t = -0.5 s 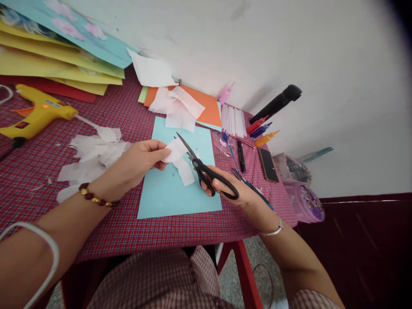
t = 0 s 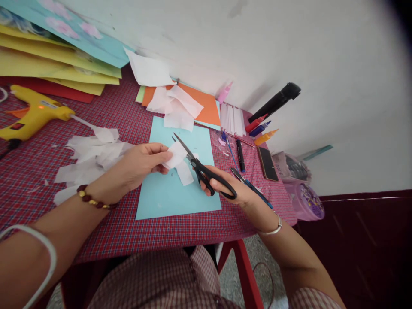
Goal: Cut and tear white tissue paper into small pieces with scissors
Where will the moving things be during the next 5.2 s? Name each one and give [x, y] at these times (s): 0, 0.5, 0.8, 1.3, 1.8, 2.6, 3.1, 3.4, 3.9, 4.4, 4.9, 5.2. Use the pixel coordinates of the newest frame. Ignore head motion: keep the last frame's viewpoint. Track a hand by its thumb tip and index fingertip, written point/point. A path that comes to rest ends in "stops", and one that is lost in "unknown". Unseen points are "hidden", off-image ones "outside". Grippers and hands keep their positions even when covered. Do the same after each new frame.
black-handled scissors: [200, 168] [192, 169] [191, 168] [198, 170] [194, 166] [196, 166] [195, 166] [194, 166] [205, 158] [212, 149] stops
folded white tissue piece: [175, 155] [171, 156] [169, 154] [167, 155] [164, 152] [152, 130] [172, 146] [171, 147] [164, 145] [168, 148] [174, 153] [174, 155]
left hand: [176, 155]/[172, 159] [178, 159]/[175, 158] [175, 154]/[173, 155] [170, 151]/[169, 155] [168, 150]/[165, 154] [152, 132]/[149, 134] [173, 150]/[168, 152] [173, 149]/[167, 152] [164, 148]/[160, 148] [169, 150]/[163, 154] [177, 158]/[174, 160] [174, 158]/[175, 164]
right hand: [210, 185]/[196, 179] [195, 196]/[194, 164] [196, 196]/[194, 165] [201, 189]/[192, 167] [197, 183]/[190, 166] [214, 183]/[195, 171] [211, 181]/[193, 173] [208, 182]/[194, 173] [212, 174]/[201, 159] [218, 157]/[214, 148] [175, 160]/[173, 156] [177, 161]/[176, 160]

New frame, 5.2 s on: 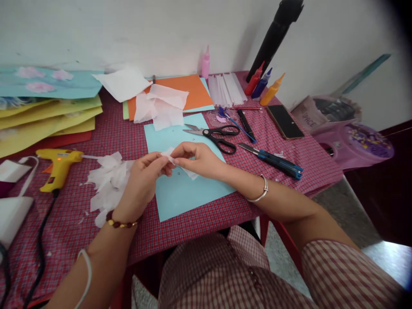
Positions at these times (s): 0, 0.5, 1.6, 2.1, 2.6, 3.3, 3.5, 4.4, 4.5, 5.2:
folded white tissue piece: [168, 157] [152, 151] [179, 160] [175, 159] [157, 155] [132, 148] [80, 155] hidden hidden hidden
left hand: [170, 160]/[172, 165] [149, 155]/[151, 160] [179, 165]/[176, 169] [174, 164]/[171, 169] [172, 159]/[164, 159] [131, 151]/[139, 156] [79, 164]/[83, 157] [132, 191]/[130, 181] [147, 195]/[146, 189] [178, 213]/[176, 212]
right hand: [172, 162]/[173, 160] [177, 152]/[181, 154] [182, 160]/[182, 160] [179, 165]/[183, 165] [184, 160]/[186, 161] [183, 149]/[186, 149] [150, 157]/[148, 157] [193, 151]/[191, 151] stops

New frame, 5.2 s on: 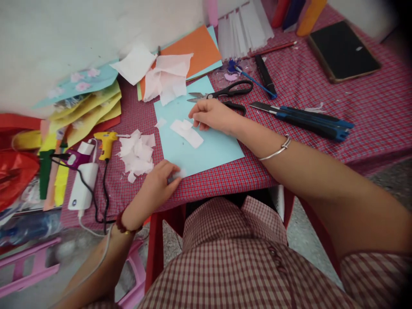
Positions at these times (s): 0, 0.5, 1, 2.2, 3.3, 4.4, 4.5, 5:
white tissue scrap: [182, 127] [182, 127] [182, 127] [180, 132] [188, 132] [183, 136] [184, 137] [181, 135]
left hand: [180, 177]/[180, 177] [133, 138]/[130, 132] [143, 134]/[147, 135] [177, 133]/[179, 141] [180, 138]/[180, 135] [179, 135]/[179, 147] stops
right hand: [191, 120]/[191, 119] [194, 120]/[192, 119] [196, 116]/[193, 117] [187, 132]/[188, 131] [184, 129]/[186, 129] [186, 136]/[183, 138] stops

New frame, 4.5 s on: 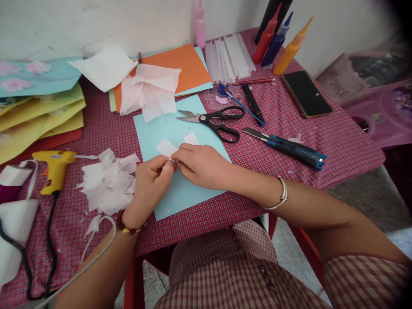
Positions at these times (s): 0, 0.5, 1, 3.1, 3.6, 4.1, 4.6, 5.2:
small white tissue square: [191, 139] [191, 139] [191, 139] [191, 139] [188, 140] [178, 152] [179, 160] hidden
white tissue scrap: [173, 159] [169, 156] [165, 154] hidden hidden hidden hidden hidden
left hand: [170, 164]/[172, 177] [172, 163]/[173, 175] [168, 160]/[173, 169] unknown
right hand: [181, 164]/[176, 165] [180, 166]/[173, 164] [182, 166]/[167, 156] [206, 134]/[198, 131] [194, 137]/[192, 139] [182, 152]/[185, 155] [182, 152]/[188, 155] [185, 145]/[186, 148]

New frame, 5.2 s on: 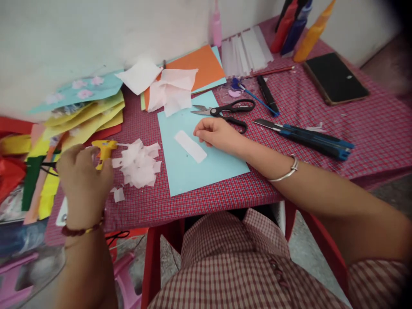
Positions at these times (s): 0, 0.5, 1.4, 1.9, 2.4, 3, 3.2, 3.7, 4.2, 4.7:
black-handled scissors: [221, 112] [221, 112] [221, 112] [221, 112] [221, 112] [222, 112] [221, 114] [221, 114] [193, 118] [188, 142]
long white tissue strip: [191, 147] [189, 143] [191, 142] [194, 135] [188, 145] [160, 128] [155, 131] [157, 131] [146, 131] [153, 132]
left hand: [115, 158]/[114, 150] [199, 158]/[201, 161] [190, 145]/[188, 147] [175, 135]/[183, 137] [186, 148]/[186, 147] [168, 137]/[160, 131] [163, 136]/[155, 132] [161, 134]/[157, 137] [149, 130]/[146, 126] [153, 132]/[153, 125]
right hand: [196, 134]/[197, 136] [200, 128]/[199, 131] [191, 148]/[196, 145] [196, 134]/[199, 134] [200, 129]/[200, 129] [229, 126]/[223, 116] [233, 123]/[227, 112] [229, 119]/[224, 106] [203, 143]/[192, 122] [199, 160]/[188, 145]

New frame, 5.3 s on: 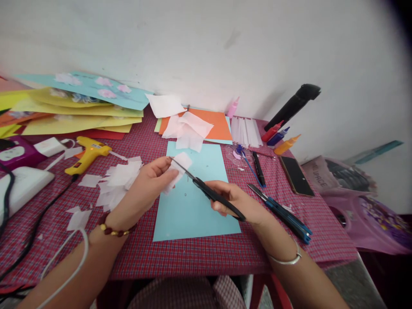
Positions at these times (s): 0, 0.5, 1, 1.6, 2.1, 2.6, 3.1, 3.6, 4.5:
black-handled scissors: [204, 187] [210, 178] [202, 189] [198, 187] [210, 174] stops
long white tissue strip: [178, 168] [173, 157] [174, 162] [172, 166] [175, 170] [185, 178] [193, 180] [194, 183] [194, 199]
left hand: [182, 173]/[184, 167] [174, 166]/[170, 170] [176, 171]/[174, 175] [178, 172]/[175, 175] [180, 175]/[179, 176] [187, 178]/[185, 181] [187, 177]/[187, 174] [186, 180]/[186, 186] [198, 192]/[192, 198]
right hand: [211, 208]/[199, 188] [218, 204]/[204, 180] [208, 218]/[195, 189] [202, 211]/[197, 187] [216, 185]/[215, 170] [192, 187]/[193, 182] [193, 186]/[199, 188] [194, 187]/[199, 190] [202, 161]/[195, 152]

